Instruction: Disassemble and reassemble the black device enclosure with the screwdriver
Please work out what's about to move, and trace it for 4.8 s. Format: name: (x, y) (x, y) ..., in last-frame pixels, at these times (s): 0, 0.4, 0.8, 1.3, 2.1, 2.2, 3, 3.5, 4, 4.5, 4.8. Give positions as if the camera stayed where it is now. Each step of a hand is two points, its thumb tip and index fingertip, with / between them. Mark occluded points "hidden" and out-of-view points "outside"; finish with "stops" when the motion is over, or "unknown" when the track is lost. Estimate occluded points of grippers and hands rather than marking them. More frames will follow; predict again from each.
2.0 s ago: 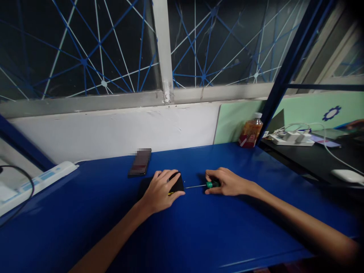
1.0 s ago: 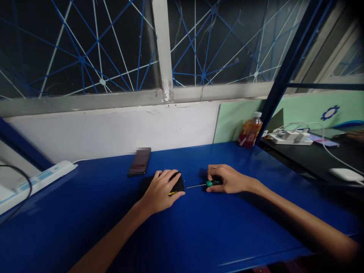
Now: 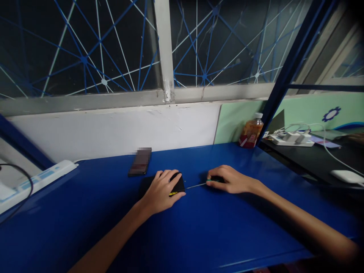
green and black screwdriver: (209, 181) (209, 184) (209, 182) (208, 181) (210, 179) (210, 179) (216, 169) (217, 166) (220, 163) (219, 166) (218, 166)
black device enclosure: (163, 187) (163, 188) (163, 187) (163, 187) (163, 187) (162, 187) (163, 187) (172, 181) (173, 181) (172, 189) (171, 196)
left hand: (185, 193)/(183, 176) (185, 194)/(184, 176) (185, 193)/(184, 175) (185, 193)/(184, 175) (185, 196)/(190, 184) (189, 200)/(192, 188) (181, 194)/(184, 176) (188, 187)/(188, 172) (188, 183)/(185, 169) (161, 183)/(183, 174) (161, 197)/(184, 180)
right hand: (209, 185)/(211, 186) (209, 192)/(212, 185) (209, 187)/(211, 185) (208, 184)/(209, 185) (207, 183)/(212, 182) (208, 183)/(211, 182) (213, 173)/(217, 172) (215, 169)/(220, 169) (217, 166)/(221, 165) (217, 168)/(221, 167) (216, 169)/(221, 169)

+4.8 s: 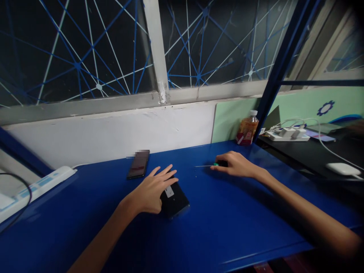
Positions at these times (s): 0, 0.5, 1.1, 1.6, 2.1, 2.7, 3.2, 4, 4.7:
green and black screwdriver: (216, 165) (207, 176) (207, 177) (206, 176) (207, 177) (206, 174) stops
black device enclosure: (170, 196) (164, 191) stops
left hand: (160, 198)/(182, 180) (162, 204)/(164, 184) (163, 205)/(165, 183) (162, 206)/(165, 184) (163, 205)/(165, 182) (181, 204)/(179, 177) (187, 205)/(183, 177) stops
right hand: (213, 168)/(219, 167) (205, 178)/(214, 184) (204, 181)/(209, 181) (203, 181)/(208, 176) (205, 184)/(209, 177) (207, 178)/(209, 175) stops

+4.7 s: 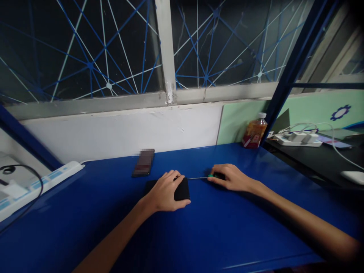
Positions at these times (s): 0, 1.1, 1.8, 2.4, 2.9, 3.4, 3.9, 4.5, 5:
green and black screwdriver: (210, 176) (210, 176) (212, 178) (212, 177) (218, 168) (213, 185) stops
left hand: (191, 204)/(188, 179) (191, 204)/(188, 178) (190, 204)/(189, 177) (197, 214)/(196, 182) (194, 206)/(196, 178) (192, 200)/(191, 176) (192, 198)/(190, 176) stops
right hand: (210, 179)/(213, 179) (208, 179)/(210, 178) (210, 183)/(213, 178) (210, 182)/(213, 178) (216, 172)/(219, 169) (210, 190)/(218, 193) (211, 190)/(219, 193) (210, 191)/(217, 192) (213, 196)/(217, 190)

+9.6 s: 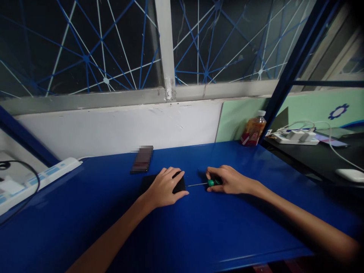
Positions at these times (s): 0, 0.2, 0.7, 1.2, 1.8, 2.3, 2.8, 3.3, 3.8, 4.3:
left hand: (188, 192)/(186, 173) (188, 193)/(186, 173) (188, 192)/(187, 173) (188, 193)/(189, 175) (188, 192)/(190, 182) stops
right hand: (209, 191)/(211, 182) (209, 184)/(211, 182) (209, 184)/(208, 182) (210, 185)/(212, 181) (209, 188)/(212, 183) (209, 188)/(212, 184) (208, 188)/(212, 186) (209, 184)/(210, 187) (209, 189)/(211, 183) (210, 190)/(213, 183)

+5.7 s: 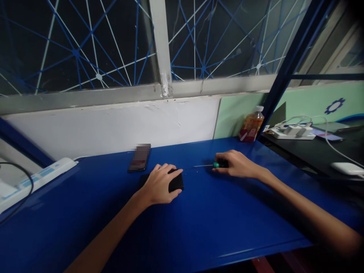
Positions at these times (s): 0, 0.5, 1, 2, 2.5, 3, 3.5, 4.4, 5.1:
black device enclosure: (162, 182) (172, 174) stops
black enclosure cover with white label: hidden hidden (170, 175) (171, 181) (171, 185) (171, 187) (172, 184) (172, 189) (173, 187)
left hand: (181, 190)/(183, 171) (192, 180)/(191, 164) (178, 185)/(178, 166) (180, 192)/(175, 171) (182, 201)/(175, 175) (181, 200)/(176, 177) (182, 194)/(176, 173) (184, 204)/(176, 178) (182, 203)/(178, 177)
right hand: (216, 170)/(219, 165) (216, 167)/(221, 164) (215, 162)/(216, 161) (213, 165)/(213, 161) stops

